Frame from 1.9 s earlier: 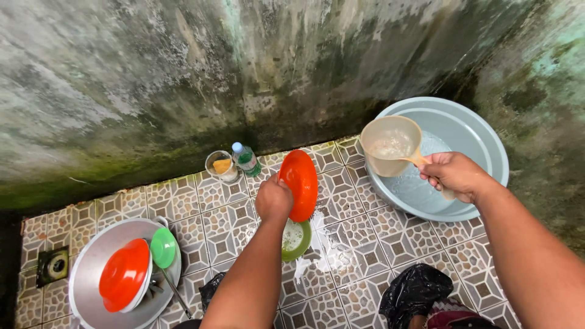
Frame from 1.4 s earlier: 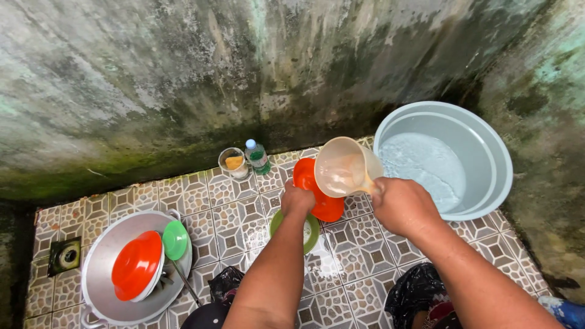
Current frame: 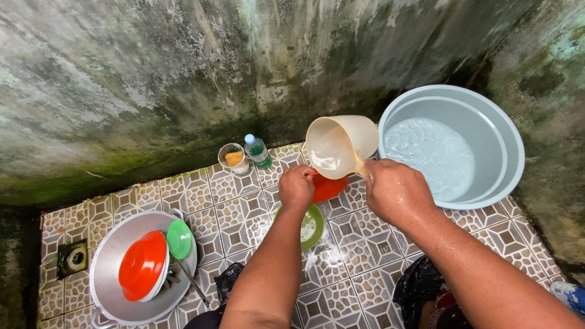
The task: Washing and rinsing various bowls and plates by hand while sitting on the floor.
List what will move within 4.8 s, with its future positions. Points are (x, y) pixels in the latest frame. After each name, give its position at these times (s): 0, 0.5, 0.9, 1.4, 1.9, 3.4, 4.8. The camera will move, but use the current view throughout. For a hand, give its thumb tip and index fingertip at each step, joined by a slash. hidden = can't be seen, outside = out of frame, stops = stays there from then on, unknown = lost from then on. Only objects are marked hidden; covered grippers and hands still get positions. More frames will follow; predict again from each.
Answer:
orange plastic plate: (327, 186) (326, 179) (321, 170) (317, 161) (320, 162) (330, 200) (275, 177)
beige plastic water dipper: (340, 145) (340, 145) (351, 140) (369, 138) (371, 133) (332, 136) (353, 117)
left hand: (311, 175)/(311, 174) (309, 176)/(312, 175) (306, 172)/(306, 172) (293, 171)/(294, 171) (295, 176)/(293, 172) (297, 175)/(292, 173) (260, 195)/(257, 195)
right hand: (369, 178)/(368, 168) (372, 180)/(369, 166) (381, 174)/(377, 164) (401, 173)/(395, 161) (404, 173)/(399, 157) (368, 179)/(364, 163) (391, 170)/(387, 157)

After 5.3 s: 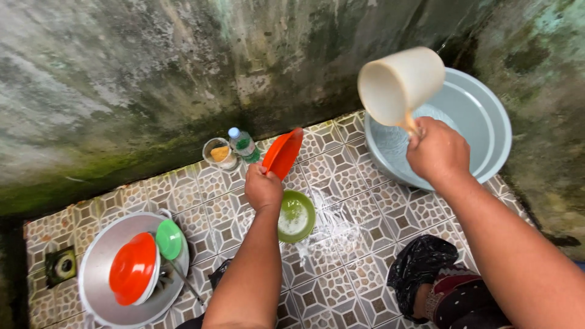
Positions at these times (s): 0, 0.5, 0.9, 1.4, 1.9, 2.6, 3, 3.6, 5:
orange plastic plate: (283, 154) (304, 160) (304, 159) (312, 173) (325, 184) (320, 169) (320, 168) (323, 173) (315, 169)
beige plastic water dipper: (400, 86) (459, 140) (397, 144) (396, 123) (345, 130) (337, 110) (365, 88) (371, 110) (378, 121)
left hand: (268, 173)/(263, 171) (274, 163)/(268, 163) (276, 164)/(273, 165) (283, 157)/(278, 157) (287, 162)/(279, 156) (278, 158)/(276, 158) (277, 158)/(273, 156) (282, 161)/(277, 152) (278, 170)/(277, 164)
right hand: (412, 138)/(415, 125) (458, 164)/(462, 161) (408, 169)/(405, 164) (440, 149)/(436, 154) (383, 171)/(380, 151) (376, 166)/(369, 148) (381, 159)/(388, 147) (361, 161)/(359, 155) (364, 151)/(354, 153)

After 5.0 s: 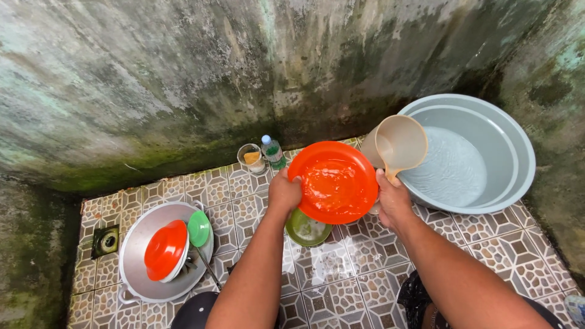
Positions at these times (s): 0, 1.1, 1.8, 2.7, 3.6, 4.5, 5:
orange plastic plate: (333, 182) (341, 158) (311, 152) (299, 163) (279, 175) (195, 184) (164, 230)
beige plastic water dipper: (396, 144) (342, 130) (387, 133) (375, 130) (365, 136) (320, 164) (318, 157)
left hand: (299, 178)/(299, 174) (305, 159)/(308, 146) (287, 165)/(291, 154) (277, 164)/(273, 158) (268, 184)/(267, 176) (185, 194)/(175, 189) (166, 233)/(156, 233)
right hand: (380, 171)/(371, 172) (350, 191)/(349, 194) (374, 176)/(375, 170) (369, 175)/(365, 172) (364, 183)/(361, 180) (333, 208)/(328, 207) (334, 200)/(329, 198)

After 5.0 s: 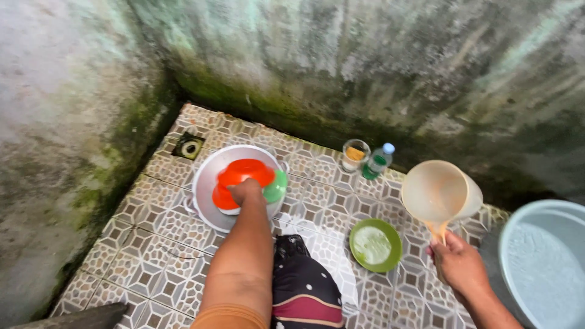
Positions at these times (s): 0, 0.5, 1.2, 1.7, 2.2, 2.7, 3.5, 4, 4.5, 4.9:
orange plastic plate: (247, 173) (233, 182) stops
beige plastic water dipper: (440, 192) (474, 214) (500, 221) (490, 220) (492, 219) (491, 217) (508, 225) (576, 242) outside outside
green plastic bowl: (375, 245) (375, 245) (367, 235) (378, 226) (391, 210) (389, 205) (385, 210) (387, 209) (387, 214) (387, 214)
large light blue basin: (546, 268) (546, 268) (546, 268) (546, 268) (546, 268) (546, 268) (546, 268) (546, 268) outside outside
left hand: (249, 177)/(239, 172) (372, 156)/(361, 154) (366, 265)/(365, 260) (384, 251)/(383, 250) (386, 221)/(385, 213) (383, 210)/(380, 207) (387, 238)/(389, 236) (422, 240)/(421, 233) (515, 260)/(508, 254) (531, 246)/(529, 240)
right hand: (433, 242)/(426, 237) (463, 259)/(455, 248) (498, 270)/(492, 259) (492, 269)/(488, 259) (495, 270)/(489, 259) (494, 268)/(486, 259) (526, 273)/(517, 268) (583, 288)/(573, 286) outside outside

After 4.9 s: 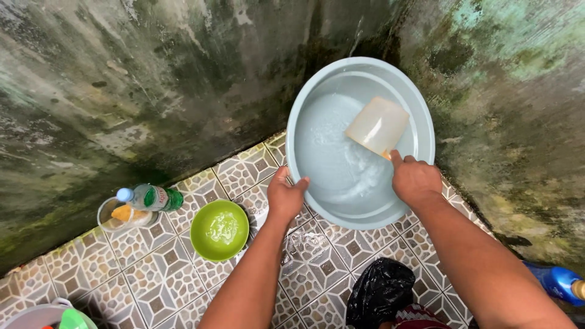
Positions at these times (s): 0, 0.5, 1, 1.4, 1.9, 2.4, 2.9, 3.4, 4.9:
beige plastic water dipper: (378, 126) (352, 186) (334, 168) (295, 181) (243, 228) (219, 241) (220, 244) (213, 240) (212, 231)
green plastic bowl: (219, 230) (219, 230) (219, 230) (222, 229) (217, 209) (229, 256) (222, 250) (203, 246) (229, 254)
large light blue basin: (360, 143) (353, 145) (355, 165) stops
left hand: (308, 179)/(304, 173) (298, 179)/(291, 176) (284, 211)/(284, 204) (234, 254)/(234, 248) (221, 230)/(216, 220) (229, 238)/(221, 235) (231, 265)/(225, 247) (238, 265)/(228, 252) (227, 248)/(228, 242)
right hand: (403, 172)/(396, 152) (379, 207)/(368, 200) (382, 191)/(368, 193) (350, 211)/(345, 213) (285, 271)/(289, 260) (264, 284)/(271, 274) (265, 285)/(271, 271) (261, 284)/(266, 271) (264, 280)/(272, 271)

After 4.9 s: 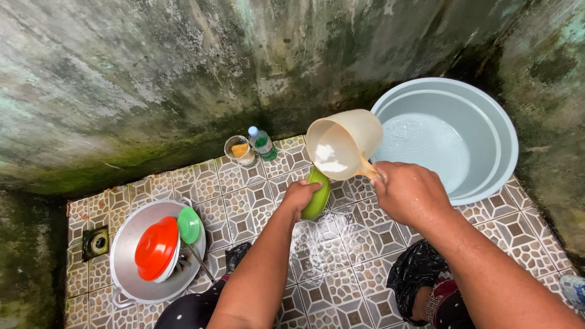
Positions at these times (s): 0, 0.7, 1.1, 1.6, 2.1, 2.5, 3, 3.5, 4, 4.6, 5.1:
beige plastic water dipper: (344, 143) (342, 138) (338, 136) (340, 132) (342, 121) (353, 110) (371, 93) (388, 93) (387, 102) (409, 107) (468, 141)
green plastic bowl: (317, 193) (323, 195) (323, 194) (324, 188) (316, 170) (324, 157) (317, 165) (331, 188) (298, 203) (303, 198) (298, 201)
left hand: (318, 186)/(318, 184) (325, 183)/(325, 184) (327, 181)/(326, 181) (326, 182)/(325, 177) (327, 185)/(321, 175) (324, 188)/(333, 183) (325, 187)/(328, 183) (305, 174)/(312, 174) (312, 222)/(310, 222) (313, 223)/(313, 220) (336, 208)/(327, 196)
right hand: (375, 182)/(377, 182) (374, 180)/(374, 177) (373, 181)/(370, 171) (375, 180)/(371, 169) (379, 178)/(376, 164) (391, 173)/(387, 158) (400, 161)/(399, 145) (407, 156)/(411, 140) (409, 163)/(412, 149) (426, 163)/(434, 153) (474, 176)/(477, 167)

